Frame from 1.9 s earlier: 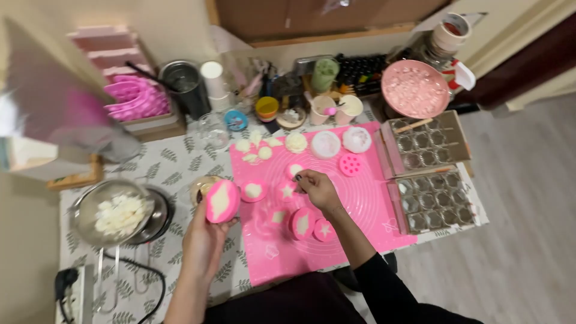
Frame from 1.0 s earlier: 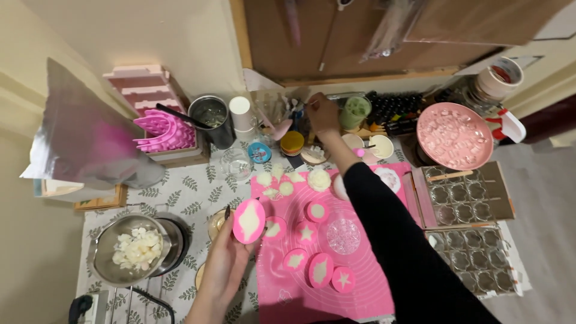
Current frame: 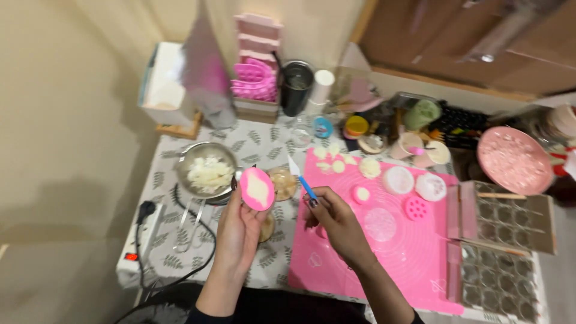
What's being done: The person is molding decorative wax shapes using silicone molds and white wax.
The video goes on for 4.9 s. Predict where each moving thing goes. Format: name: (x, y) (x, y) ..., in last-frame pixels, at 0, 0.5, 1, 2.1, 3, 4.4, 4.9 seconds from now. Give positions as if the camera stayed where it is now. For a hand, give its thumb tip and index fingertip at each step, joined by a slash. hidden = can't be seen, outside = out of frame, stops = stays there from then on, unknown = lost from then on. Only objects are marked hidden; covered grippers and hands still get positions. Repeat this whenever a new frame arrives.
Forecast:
large oval pink silicone mold with white wax: (257, 189) (202, 193) (201, 192) (217, 189) (204, 180) (210, 183) (198, 186)
blue-handled craft knife: (303, 183) (231, 186) (231, 189) (232, 185) (211, 169) hidden (224, 166)
left hand: (236, 188)/(254, 179) (178, 181)/(201, 168) (179, 175)/(208, 171) (199, 175)/(219, 193) (187, 173)/(202, 189) (192, 173)/(205, 183) (180, 181)/(191, 193)
right hand: (314, 203)/(304, 200) (250, 195)/(241, 182) (240, 193)/(237, 183) (242, 194)/(239, 186) (220, 177)/(219, 172) (222, 175)/(224, 171) (224, 169)/(221, 163)

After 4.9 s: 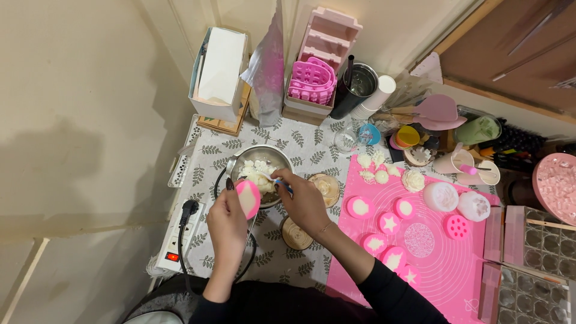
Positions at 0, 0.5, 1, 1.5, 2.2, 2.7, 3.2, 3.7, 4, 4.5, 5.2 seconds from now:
large oval pink silicone mold with white wax: (247, 199) (254, 196) (259, 198) (256, 199) (254, 197) (255, 196) (254, 195) (255, 197) (248, 195) stops
blue-handled craft knife: (277, 181) (258, 194) (261, 187) (260, 191) (257, 189) (259, 182) (263, 188) (278, 181) (275, 181) (278, 181) (336, 185)
left hand: (231, 193)/(239, 205) (240, 191)/(250, 200) (244, 189)/(255, 196) (240, 195)/(250, 199) (237, 191)/(246, 191) (241, 192)/(250, 204) (239, 190)/(247, 205) (241, 190)/(248, 198) (233, 187)/(244, 184) (231, 186)/(243, 194) (232, 190)/(242, 200)
right hand: (278, 185)/(274, 177) (268, 200)/(263, 192) (271, 194)/(267, 189) (272, 198)/(268, 193) (270, 196)/(265, 190) (270, 191)/(266, 185) (274, 193)/(270, 185) (284, 186)/(279, 178) (285, 187)/(272, 174) (279, 187)/(282, 181) (344, 191)/(339, 178)

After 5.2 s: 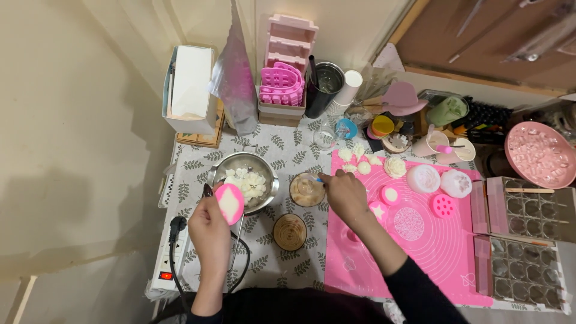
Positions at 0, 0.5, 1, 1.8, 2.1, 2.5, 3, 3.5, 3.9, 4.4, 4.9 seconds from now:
large oval pink silicone mold with white wax: (229, 203) (223, 227) (256, 230) (193, 218) (179, 227) (183, 219) (353, 225) (401, 236) (412, 242) (411, 243) (408, 246)
blue-handled craft knife: (317, 179) (306, 182) (313, 191) stops
white paper tissue: hidden hidden hidden (195, 73) (191, 76) (227, 159) (399, 237) (424, 250) (425, 242) stops
left hand: (212, 199)/(224, 206) (205, 223)/(220, 236) (239, 222)/(253, 235) (169, 221)/(181, 202) (157, 229)/(166, 211) (159, 220)/(170, 199) (345, 208)/(349, 198) (397, 223)/(396, 220) (401, 233)/(405, 251) (399, 232)/(409, 233) (398, 239)/(403, 233)
right hand: (325, 184)/(319, 173) (319, 180)/(317, 177) (302, 256)/(300, 237) (200, 116)/(195, 98) (190, 93)/(185, 84) (312, 160)/(311, 150) (436, 265)/(432, 262) (475, 264)/(475, 264) (439, 247)/(440, 246) (437, 255)/(447, 246) (453, 251)/(457, 251)

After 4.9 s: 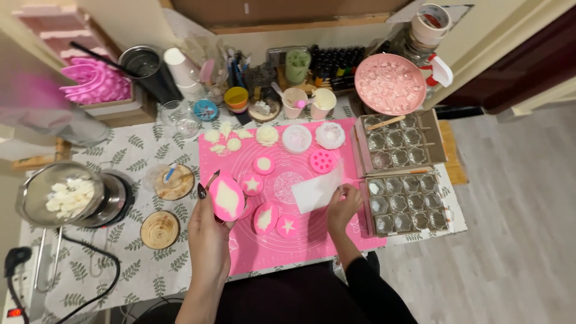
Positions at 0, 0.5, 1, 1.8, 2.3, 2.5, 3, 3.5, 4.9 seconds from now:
large oval pink silicone mold with white wax: (226, 198) (210, 211) (171, 218) (135, 201) (133, 192) (132, 190) (126, 186) (105, 191) (24, 180)
left hand: (206, 195)/(222, 187) (189, 209)/(209, 201) (148, 213)/(163, 205) (111, 208)/(126, 196) (102, 199)/(113, 184) (98, 199)/(109, 181) (105, 198)/(126, 194) (83, 202)/(96, 197) (5, 200)/(24, 196)
right hand: (341, 189)/(346, 188) (266, 197)/(256, 192) (179, 201)/(174, 205) (142, 201)/(142, 190) (147, 190)/(147, 181) (146, 189)/(148, 180) (124, 196)/(131, 162) (99, 208)/(82, 196) (19, 191)/(6, 147)

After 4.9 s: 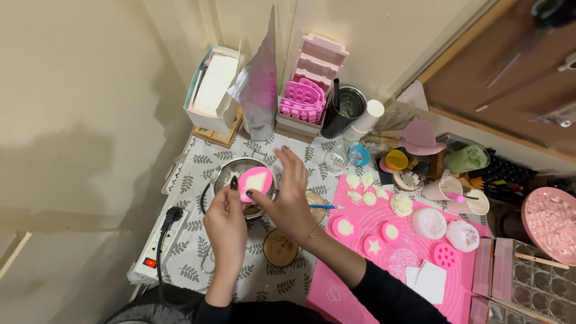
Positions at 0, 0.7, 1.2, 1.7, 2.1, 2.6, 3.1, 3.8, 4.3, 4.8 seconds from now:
large oval pink silicone mold with white wax: (256, 183) (272, 181) (272, 182) (271, 182) (266, 190) (264, 192) (264, 192) (249, 187) (247, 185) (242, 183)
left hand: (233, 191)/(235, 188) (250, 185)/(248, 177) (257, 188)/(253, 170) (252, 186)/(255, 178) (248, 190)/(245, 176) (248, 194)/(244, 178) (247, 192)/(245, 177) (233, 189)/(230, 174) (232, 187)/(227, 173) (222, 183)/(218, 172)
right hand: (254, 193)/(271, 157) (275, 185)/(274, 172) (277, 184)/(277, 173) (278, 187)/(276, 169) (268, 199)/(261, 184) (263, 202)/(255, 189) (263, 200)/(256, 189) (247, 193)/(244, 182) (248, 194)/(245, 184) (263, 190)/(267, 181)

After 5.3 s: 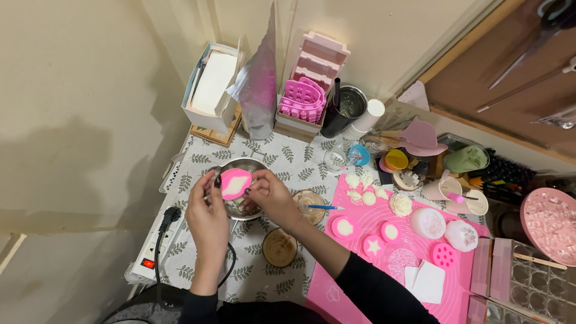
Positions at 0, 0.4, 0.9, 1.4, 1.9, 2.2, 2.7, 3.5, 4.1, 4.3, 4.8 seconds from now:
large oval pink silicone mold with white wax: (235, 184) (224, 189) (229, 189) (222, 191) (234, 188) (264, 198) (297, 223) (304, 256) (296, 240) (301, 245) (304, 240)
left hand: (215, 186)/(211, 172) (201, 193)/(199, 180) (208, 196)/(206, 182) (201, 195)/(199, 185) (215, 195)/(221, 187) (249, 200)/(250, 189) (276, 222)/(279, 210) (295, 243)/(290, 229) (272, 225)/(280, 233) (276, 234)/(285, 234) (288, 245)/(287, 234)
right hand: (250, 192)/(251, 180) (253, 196)/(251, 191) (246, 186)/(242, 179) (256, 184)/(248, 182) (251, 187)/(242, 175) (282, 199)/(271, 185) (316, 226)/(306, 209) (316, 252)/(308, 224) (313, 257)/(309, 230) (317, 252)/(307, 229) (318, 250)/(311, 224)

